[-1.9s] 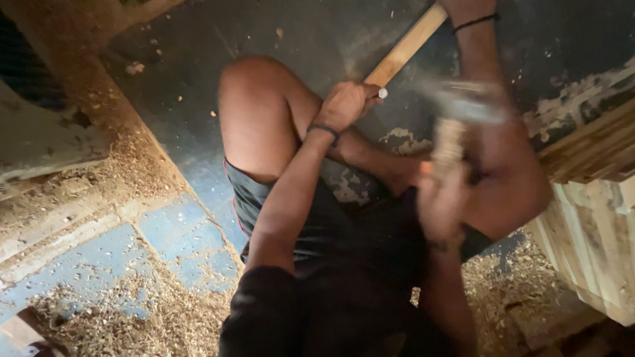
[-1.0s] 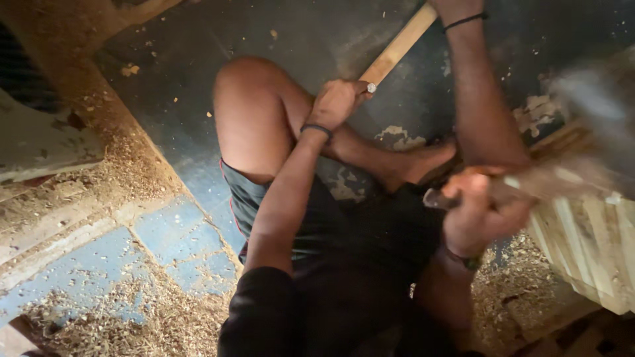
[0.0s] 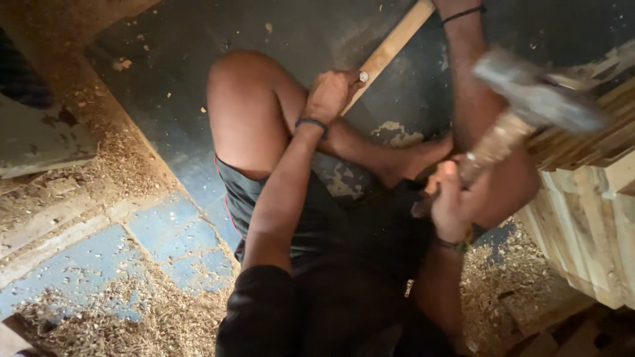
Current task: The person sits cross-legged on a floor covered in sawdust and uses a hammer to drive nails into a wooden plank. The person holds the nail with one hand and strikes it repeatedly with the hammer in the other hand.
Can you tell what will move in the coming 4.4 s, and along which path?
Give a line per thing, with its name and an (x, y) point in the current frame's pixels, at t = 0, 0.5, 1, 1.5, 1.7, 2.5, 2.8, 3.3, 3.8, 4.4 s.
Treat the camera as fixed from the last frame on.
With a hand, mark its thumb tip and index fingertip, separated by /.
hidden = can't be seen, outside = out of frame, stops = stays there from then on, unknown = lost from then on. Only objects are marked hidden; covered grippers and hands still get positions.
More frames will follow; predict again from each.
ball-peen hammer with wooden handle: (498, 142) (413, 124) (424, 131) (453, 134) (506, 135) (439, 130) (543, 173) (521, 155) (450, 132) (542, 156)
nail-like metal chisel: (359, 80) (363, 84) (359, 78) (366, 82) (367, 83) (366, 77) (371, 81) (375, 82) (365, 74) (367, 77)
left hand: (363, 81)/(360, 78) (366, 87)/(363, 84) (363, 83)/(359, 82) (370, 88)/(366, 82) (368, 87)/(366, 83) (372, 84)/(369, 78) (374, 87)/(371, 81) (377, 87)/(373, 81) (369, 80)/(367, 74) (370, 80)/(365, 76)
right hand: (450, 163)/(460, 158) (402, 152)/(416, 151) (408, 163)/(410, 171) (425, 159)/(430, 158) (456, 160)/(467, 155) (415, 158)/(423, 158) (482, 176)/(505, 162) (456, 157)/(463, 151) (425, 159)/(427, 159) (467, 161)/(464, 165)

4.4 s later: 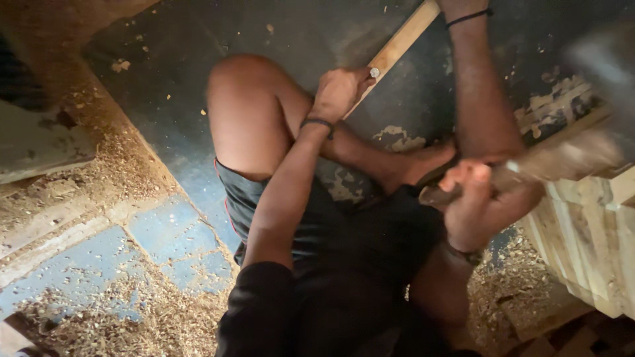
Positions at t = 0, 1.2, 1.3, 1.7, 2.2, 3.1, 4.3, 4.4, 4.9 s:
ball-peen hammer with wooden handle: (551, 163) (420, 151) (421, 148) (409, 161) (395, 164) (401, 159) (460, 208) (444, 188) (461, 181)
nail-like metal chisel: (370, 76) (371, 96) (367, 94) (367, 97) (371, 110) (370, 92) (383, 111) (393, 101) (398, 115)
left hand: (374, 79)/(369, 75) (379, 105)/(369, 100) (375, 105)/(366, 98) (369, 108)/(361, 105) (373, 118)/(364, 115) (377, 100)/(376, 92) (385, 115)/(384, 105) (396, 114)/(394, 105) (402, 120)/(402, 112)
right hand: (473, 167)/(469, 171) (425, 138)/(410, 144) (425, 143)/(412, 146) (412, 155)/(403, 159) (397, 159)/(389, 160) (400, 152)/(394, 150) (455, 216)/(448, 198) (441, 204)/(434, 189) (449, 190)/(445, 173)

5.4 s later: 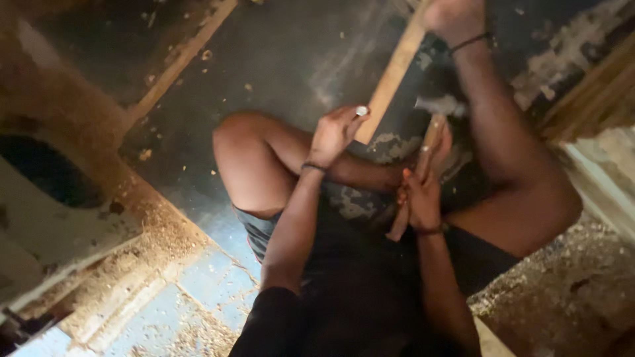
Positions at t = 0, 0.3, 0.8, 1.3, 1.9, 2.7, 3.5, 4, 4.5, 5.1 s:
ball-peen hammer with wooden handle: (425, 161) (438, 155) (430, 158) (428, 152) (429, 149) (507, 134) (453, 136) (516, 143) (444, 128) (471, 144)
nail-like metal chisel: (359, 113) (362, 96) (375, 93) (370, 88) (378, 85) (382, 85) (383, 86) (382, 88) (386, 86) (382, 93)
left hand: (366, 115)/(363, 110) (373, 102)/(374, 98) (380, 96)/(380, 91) (377, 92)/(376, 90) (382, 91)/(379, 86) (383, 91)/(383, 82) (388, 90)/(386, 84) (385, 94)/(381, 87) (383, 93)/(386, 86) (382, 97)/(382, 90)
right hand: (405, 171)/(411, 168) (417, 172)/(424, 167) (416, 174)/(419, 169) (414, 166)/(418, 164) (413, 166)/(417, 159) (449, 160)/(475, 156) (433, 170)/(440, 165) (458, 173)/(475, 162) (432, 165)/(440, 157) (439, 174)/(455, 165)

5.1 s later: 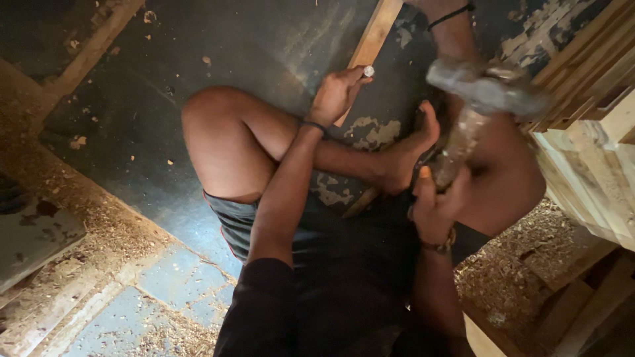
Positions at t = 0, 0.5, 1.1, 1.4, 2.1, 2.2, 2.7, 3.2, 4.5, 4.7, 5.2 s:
ball-peen hammer with wooden handle: (461, 141) (410, 129) (538, 191) (547, 220) (488, 149) (502, 156) (537, 208) (427, 132) (424, 131) (424, 134) (499, 157)
nail-like metal chisel: (365, 74) (370, 81) (359, 77) (367, 83) (353, 72) (356, 75) (360, 76) (355, 77) (338, 64) (343, 71) (347, 75)
left hand: (365, 80)/(366, 72) (368, 84)/(372, 75) (362, 81)/(360, 74) (361, 85)/(368, 76) (358, 79)/(357, 69) (358, 82)/(357, 73) (358, 81)/(361, 72) (355, 80)/(358, 70) (343, 70)/(344, 62) (346, 76)/(345, 66) (348, 78)/(347, 70)
right hand: (427, 170)/(443, 162) (403, 157)/(423, 144) (459, 180)/(479, 172) (494, 194)/(535, 189) (435, 171)/(452, 158) (441, 175)/(459, 161) (477, 191)/(526, 175) (409, 165)/(418, 158) (402, 165)/(409, 162) (400, 165)/(407, 160) (443, 170)/(453, 160)

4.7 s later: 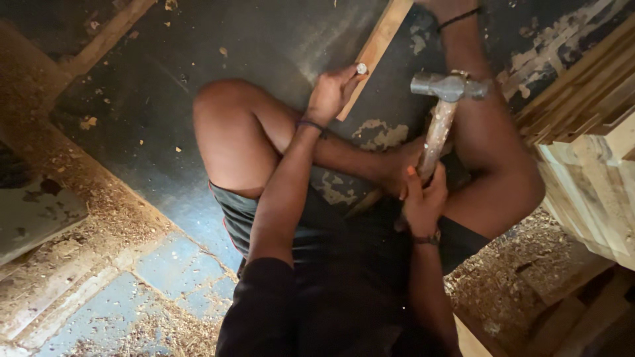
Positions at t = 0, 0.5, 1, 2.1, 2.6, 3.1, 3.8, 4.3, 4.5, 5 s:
ball-peen hammer with wooden handle: (437, 136) (513, 161) (399, 130) (399, 156) (386, 174) stops
nail-like metal chisel: (358, 71) (362, 75) (361, 76) (375, 98) (414, 157) (412, 170) (398, 171) (395, 175) (393, 176) (397, 155)
narrow wooden plank: (381, 40) (381, 40) (381, 40) (381, 40) (381, 40) (388, 32) (372, 37) (373, 42) (384, 43) (395, 46)
left hand: (361, 76)/(361, 66) (363, 78)/(362, 70) (359, 79)/(360, 68) (379, 112)/(374, 100) (404, 169)/(412, 155) (352, 108)/(326, 77) (333, 106)/(320, 79) (337, 102)/(323, 101) (345, 108)/(336, 104) (395, 148)/(396, 136)
right hand: (411, 167)/(417, 162) (455, 172)/(465, 163) (390, 162)/(405, 153) (389, 154)/(395, 157) (420, 152)/(424, 138) (433, 154)/(427, 144) (403, 154)/(398, 149) (401, 152)/(395, 149) (401, 150)/(394, 149) (419, 140)/(417, 128)

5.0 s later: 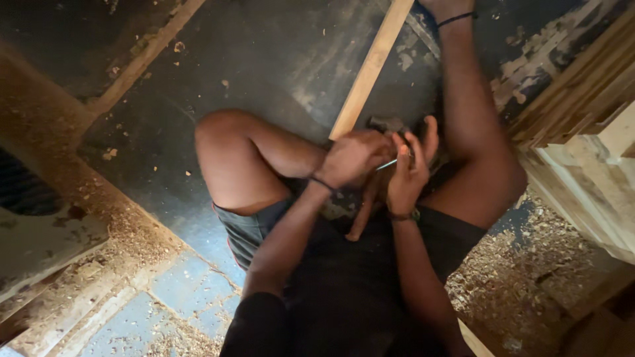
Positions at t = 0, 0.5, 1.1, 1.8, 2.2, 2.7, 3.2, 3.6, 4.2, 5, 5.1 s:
ball-peen hammer with wooden handle: (372, 185) (372, 185) (372, 185) (404, 177) (404, 171) (483, 176) (403, 143) (427, 153) (447, 158) (407, 158) (415, 156)
nail-like metal chisel: (388, 164) (376, 145) (361, 123) (365, 105) (353, 98) (367, 108) (368, 111) (355, 99) (368, 103) (351, 96) (358, 100)
left hand: (386, 157)/(387, 146) (384, 149)/(386, 143) (357, 123)/(367, 112) (366, 111)/(366, 101) (360, 105)/(361, 98) (358, 112)/(367, 100) (363, 113)/(369, 102) (356, 105)/(359, 96) (359, 107)/(368, 92) (354, 100)/(356, 92) (359, 102)/(361, 93)
right hand: (405, 146)/(404, 137) (392, 142)/(402, 128) (381, 167)/(395, 160) (397, 169)/(401, 160) (394, 176)/(404, 159) (447, 182)/(493, 167) (401, 167)/(413, 153) (412, 177)/(421, 164) (425, 179)/(444, 164) (397, 180)/(405, 176) (402, 181)/(410, 170)

